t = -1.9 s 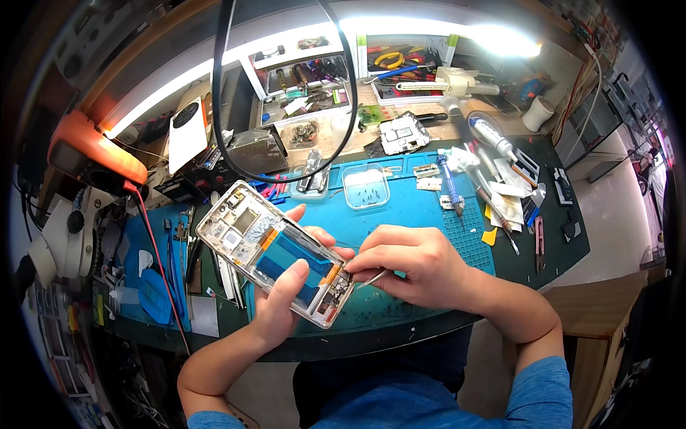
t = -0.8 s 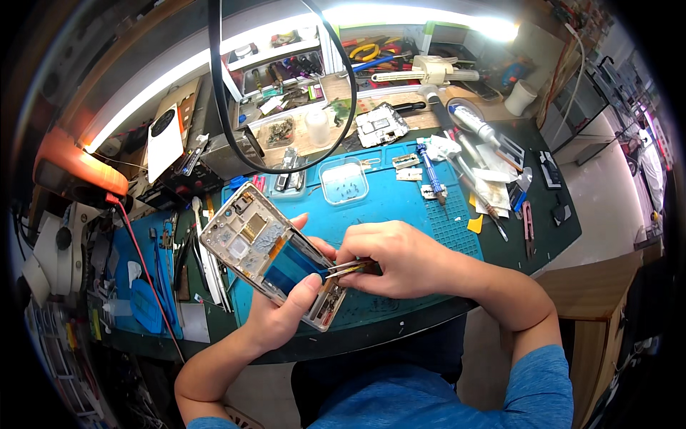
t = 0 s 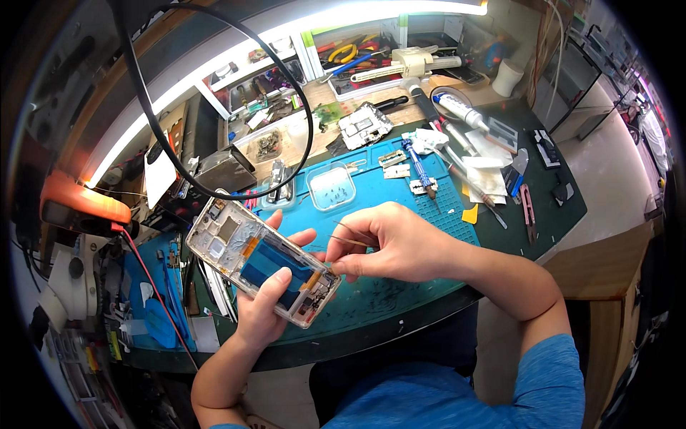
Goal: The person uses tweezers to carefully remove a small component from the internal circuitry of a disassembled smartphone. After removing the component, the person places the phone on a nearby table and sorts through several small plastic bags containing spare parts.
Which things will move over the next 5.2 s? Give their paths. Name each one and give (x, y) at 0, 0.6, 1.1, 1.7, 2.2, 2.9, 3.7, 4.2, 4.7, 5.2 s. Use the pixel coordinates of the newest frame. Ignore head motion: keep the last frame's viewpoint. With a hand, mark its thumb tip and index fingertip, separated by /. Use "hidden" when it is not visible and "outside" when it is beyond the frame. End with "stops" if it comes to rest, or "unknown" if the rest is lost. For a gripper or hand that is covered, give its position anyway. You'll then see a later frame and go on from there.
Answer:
disassembled smartphone frame: (263, 258) (260, 259) (270, 274) (219, 276) (229, 247) (231, 253) (231, 258) (219, 262) (218, 249) (218, 256)
metal tweezers with yellow band: (356, 239) (353, 235) (390, 173) (423, 232) stops
small SIM eject pin: (357, 163) (357, 163) hidden hidden hidden (276, 278) hidden hidden hidden (365, 196)
left hand: (287, 272)/(275, 217) (284, 267)/(268, 213) (289, 302)/(286, 239) (224, 273)/(232, 233) (238, 244)/(249, 205) (202, 239)/(242, 209) (214, 249)/(246, 220) (196, 254)/(232, 231) (207, 242)/(230, 207) (238, 262)/(224, 216)
right hand: (339, 271)/(334, 264) (335, 269)/(327, 251) (366, 187)/(364, 180) (356, 160)/(361, 154) (371, 145)/(371, 140) (294, 275)/(294, 273) (284, 282)/(285, 276) (270, 287)/(285, 287) (356, 172)/(358, 169) (277, 232)/(274, 228)

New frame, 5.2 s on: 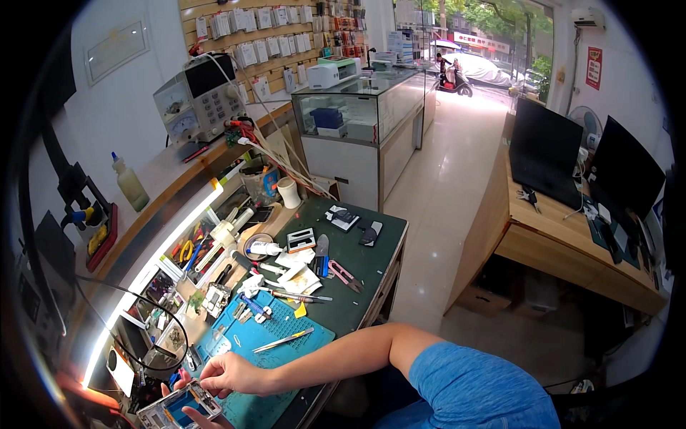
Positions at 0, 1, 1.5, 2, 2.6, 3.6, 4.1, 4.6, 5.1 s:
disassembled smartphone frame: (179, 409) (181, 407) (175, 408) (184, 402) (189, 399) (186, 407) stops
metal tweezers with yellow band: (283, 340) (283, 340) (283, 340) (282, 341) (280, 342) (234, 385) stops
small SIM card tray: (197, 380) (217, 389) (205, 325) (211, 327) (218, 329) stops
left hand: (188, 405)/(171, 386) (181, 405)/(177, 379) (169, 403)/(170, 381) (172, 399)/(182, 376) (188, 403)/(190, 371) (191, 410)/(183, 380) (195, 409)/(182, 379) (196, 409)/(180, 381) (200, 412)/(180, 380)
right hand: (201, 383)/(202, 383) (215, 387)/(216, 384) (214, 328)/(207, 323) (215, 337)/(216, 335) (283, 347)/(277, 341) (232, 387)/(227, 381) stops

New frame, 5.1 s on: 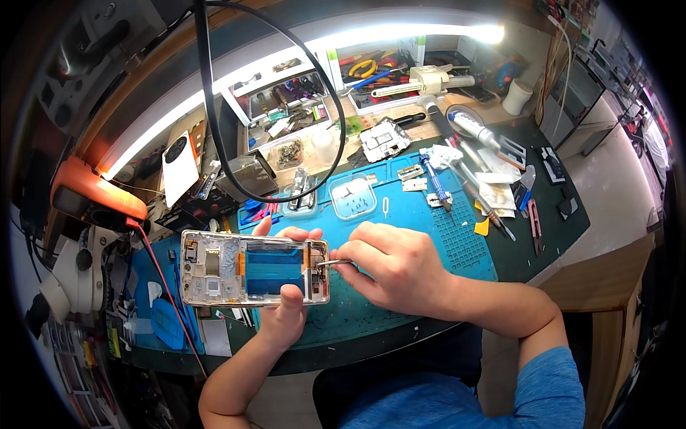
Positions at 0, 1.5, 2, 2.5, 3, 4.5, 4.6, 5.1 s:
disassembled smartphone frame: (255, 268) (252, 268) (255, 265) (258, 264) (250, 258) (275, 261) stops
metal tweezers with yellow band: (341, 262) (340, 255) (345, 257) (332, 257) hidden (337, 246) stops
left hand: (286, 296)/(270, 217) (311, 276)/(258, 214) (310, 276)/(262, 214) (308, 278)/(266, 216) (288, 264)/(284, 234) (324, 280)/(295, 223) (326, 277)/(297, 221) (321, 276)/(292, 216)
right hand: (345, 265)/(349, 258) (355, 258)/(361, 253) (352, 259)/(359, 254) (345, 266)/(346, 251) (340, 261)/(348, 254) (345, 254)/(360, 253) (350, 251)/(364, 251) (348, 249)/(359, 247)

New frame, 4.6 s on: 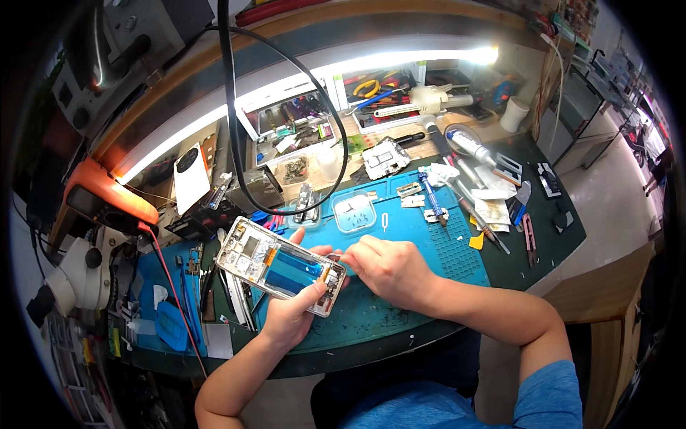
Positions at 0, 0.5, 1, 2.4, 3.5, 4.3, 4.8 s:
disassembled smartphone frame: (281, 267) (278, 265) (270, 266) (264, 272) (261, 249) (266, 266) (268, 269)
metal tweezers with yellow band: (339, 255) (338, 256) (355, 243) (340, 305) hidden (346, 277) (336, 279)
left hand: (325, 285)/(300, 232) (320, 283)/(295, 228) (313, 280)/(281, 227) (311, 279)/(270, 226) (287, 270)/(296, 259) (317, 279)/(294, 240) (318, 280)/(298, 241)
right hand: (348, 262)/(361, 262) (347, 260)/(357, 259) (354, 255)/(358, 251) (342, 299)/(319, 277) (331, 285)/(340, 273) (349, 281)/(356, 273) (347, 284)/(358, 276)

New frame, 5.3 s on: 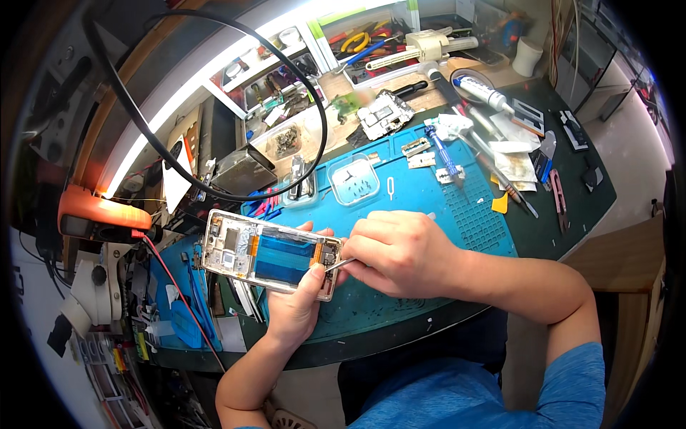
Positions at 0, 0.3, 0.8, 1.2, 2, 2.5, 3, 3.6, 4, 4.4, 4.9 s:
metal tweezers with yellow band: (345, 262) (344, 265) (342, 270) (344, 258) (354, 245) (353, 246) (352, 245) (355, 247) (352, 253) (350, 253) (346, 258)
left hand: (321, 266)/(305, 226) (321, 267)/(308, 227) (323, 264)/(308, 226) (318, 262)/(305, 224) (332, 277)/(298, 219) (333, 275)/(296, 220) (330, 274)/(296, 221) (335, 277)/(303, 222) stops
right hand: (353, 267)/(366, 257) (355, 269)/(366, 258) (358, 268)/(365, 261) (351, 263)/(357, 251) (358, 248)/(365, 241) (358, 248)/(367, 241) (355, 249)/(364, 241) (356, 253)/(362, 244) (355, 261)/(361, 250) stops

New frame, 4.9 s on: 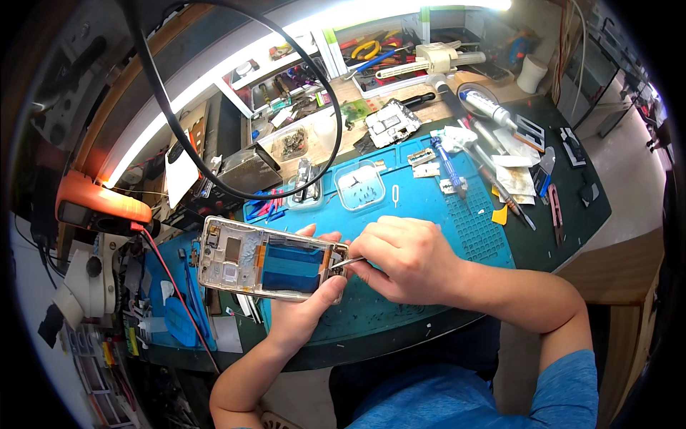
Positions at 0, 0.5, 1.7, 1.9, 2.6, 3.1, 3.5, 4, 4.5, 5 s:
disassembled smartphone frame: (272, 260) (268, 259) (385, 276) (384, 272) (375, 287) (376, 292) (374, 296) (375, 295) (377, 290) (379, 288)
metal tweezers with yellow band: (352, 261) (372, 227) (383, 174) (390, 185) (416, 263) (424, 261) (393, 263) (381, 255) (423, 263) (432, 257)
left hand: (340, 279)/(311, 227) (313, 266)/(299, 228) (331, 233)/(351, 230) (336, 231)/(351, 228) (356, 261)/(362, 231) (362, 266)/(369, 237) (358, 266)/(369, 233) (355, 258)/(364, 228) (358, 262)/(366, 226) (353, 256)/(365, 224)
right hand: (357, 265)/(365, 255) (354, 260)/(359, 241) (394, 187)/(378, 168) (393, 201)/(383, 176) (395, 265)/(375, 246) (405, 262)/(388, 257) (401, 269)/(384, 262) (398, 272)/(380, 258) (402, 264)/(387, 257) (405, 253)/(392, 245)

